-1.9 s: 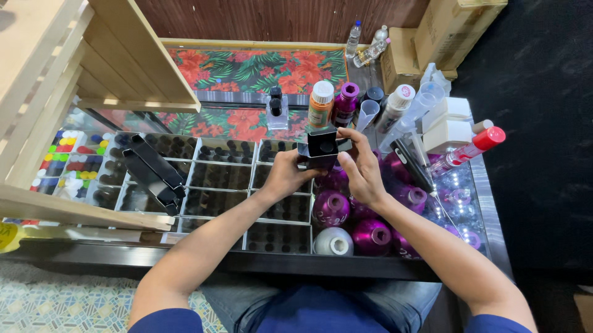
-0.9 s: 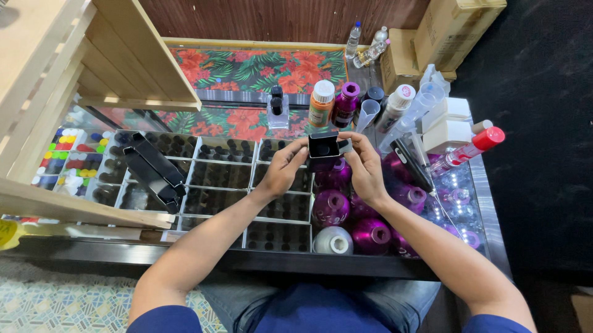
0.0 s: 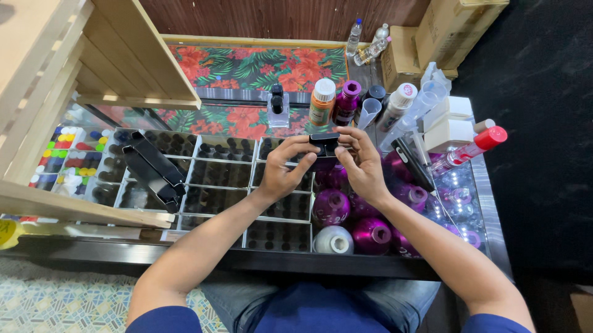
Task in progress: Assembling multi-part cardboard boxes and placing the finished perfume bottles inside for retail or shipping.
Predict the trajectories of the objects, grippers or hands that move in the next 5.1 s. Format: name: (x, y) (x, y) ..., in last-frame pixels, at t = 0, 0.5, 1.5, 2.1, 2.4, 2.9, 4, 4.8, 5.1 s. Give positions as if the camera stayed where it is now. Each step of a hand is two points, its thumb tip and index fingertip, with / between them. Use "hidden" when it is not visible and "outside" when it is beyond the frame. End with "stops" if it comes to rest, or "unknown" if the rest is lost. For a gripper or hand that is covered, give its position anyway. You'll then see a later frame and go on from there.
small black cardboard box: (323, 150) (323, 154) (321, 153) (322, 153) (323, 153) (323, 153) (448, 165) (411, 133) (410, 132)
left hand: (313, 155)/(317, 150) (316, 152)/(316, 149) (313, 153)/(310, 150) (312, 154)/(316, 150) (317, 159)/(316, 153) (321, 164)/(320, 144) (421, 196)/(425, 163) (404, 196)/(397, 156) (409, 194)/(402, 153)
right hand: (341, 147)/(341, 128) (337, 150)/(331, 139) (333, 150)/(330, 142) (334, 152)/(329, 146) (327, 162)/(328, 150) (333, 165)/(330, 149) (454, 173)/(469, 161) (420, 137)/(428, 127) (418, 136)/(424, 118)

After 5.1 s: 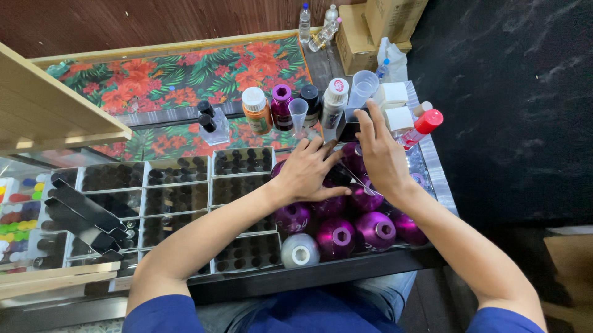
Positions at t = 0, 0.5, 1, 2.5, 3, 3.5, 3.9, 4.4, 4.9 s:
small black cardboard box: (80, 226) (80, 226) (80, 226) (243, 175) (246, 166) (243, 175) (242, 188) stops
left hand: (355, 192)/(343, 150) (336, 191)/(330, 153) (162, 189)/(144, 179) (236, 164)/(238, 156) (254, 188)/(228, 141) (224, 165)/(229, 141) (234, 171)/(240, 149) (235, 169)/(242, 151) (241, 173)/(245, 153)
right hand: (357, 130)/(357, 111) (324, 160)/(332, 133) (174, 196)/(163, 182) (262, 171)/(261, 153) (270, 161)/(264, 155) (259, 168)/(261, 145) (261, 164)/(256, 154) (265, 159)/(258, 160) (262, 160)/(260, 148)

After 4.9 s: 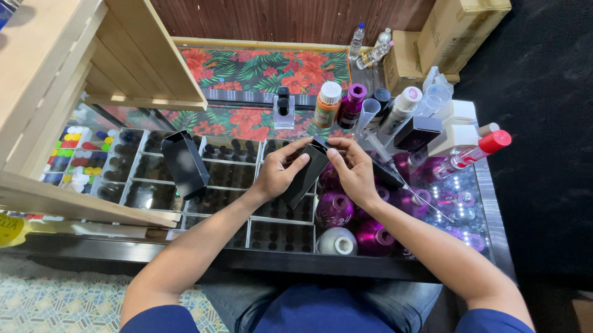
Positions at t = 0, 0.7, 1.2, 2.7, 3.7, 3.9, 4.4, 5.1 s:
small black cardboard box: (304, 173) (305, 175) (305, 174) (310, 154) (305, 159) (305, 162) (309, 168) (303, 168)
left hand: (310, 157)/(315, 140) (314, 160)/(314, 143) (312, 161)/(315, 146) (311, 169)/(302, 137) (301, 175)/(302, 145) (300, 178)/(302, 148) (311, 182)/(313, 147) (313, 186)/(311, 149)
right hand: (330, 150)/(329, 139) (327, 152)/(329, 144) (328, 152)/(329, 146) (329, 165)/(333, 140) (319, 175)/(326, 141) (316, 180)/(323, 141) (315, 183)/(322, 148) (320, 169)/(313, 154)

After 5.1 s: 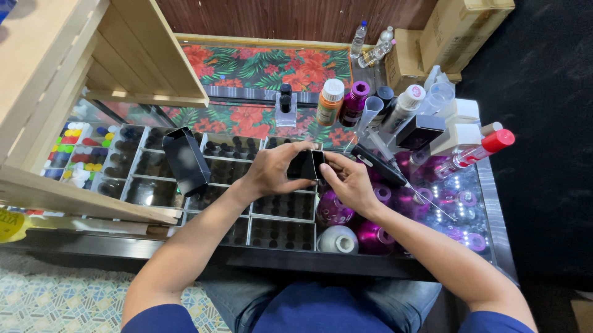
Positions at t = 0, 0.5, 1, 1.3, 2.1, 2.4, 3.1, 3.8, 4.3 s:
small black cardboard box: (306, 165) (284, 139) (277, 135) (278, 137) (320, 148) stops
clear perfume bottle with black cap: (285, 111) (285, 111) (283, 108) (288, 118) (338, 137) (325, 144) (320, 150) hidden hidden
left hand: (315, 183)/(314, 145) (298, 151)/(280, 121) (295, 147)/(277, 121) (294, 150)/(277, 123) (323, 171)/(318, 148) (320, 173)/(317, 156) (320, 174)/(318, 160) (310, 153)/(308, 137) (311, 154)/(307, 149)
right hand: (322, 166)/(315, 151) (308, 137)/(308, 110) (300, 134)/(293, 106) (296, 127)/(297, 105) (346, 145)/(350, 124) (333, 151)/(334, 126) (348, 147)/(337, 129) (334, 145)/(329, 128) (333, 146)/(335, 125)

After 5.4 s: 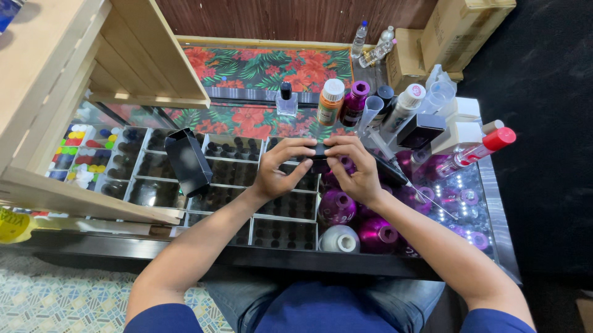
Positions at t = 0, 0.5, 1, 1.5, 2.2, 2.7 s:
small black cardboard box: (319, 156) (321, 154) (337, 156) (434, 143) (431, 137) (430, 138)
left hand: (313, 159)/(315, 152) (319, 162)/(317, 151) (332, 165)/(335, 156) (418, 146)/(431, 140) (420, 143)/(433, 133) (421, 142)/(430, 133)
right hand: (330, 155)/(326, 152) (324, 163)/(324, 154) (344, 165)/(341, 157) (436, 154)/(434, 145) (435, 149)/(434, 136) (433, 149)/(434, 137)

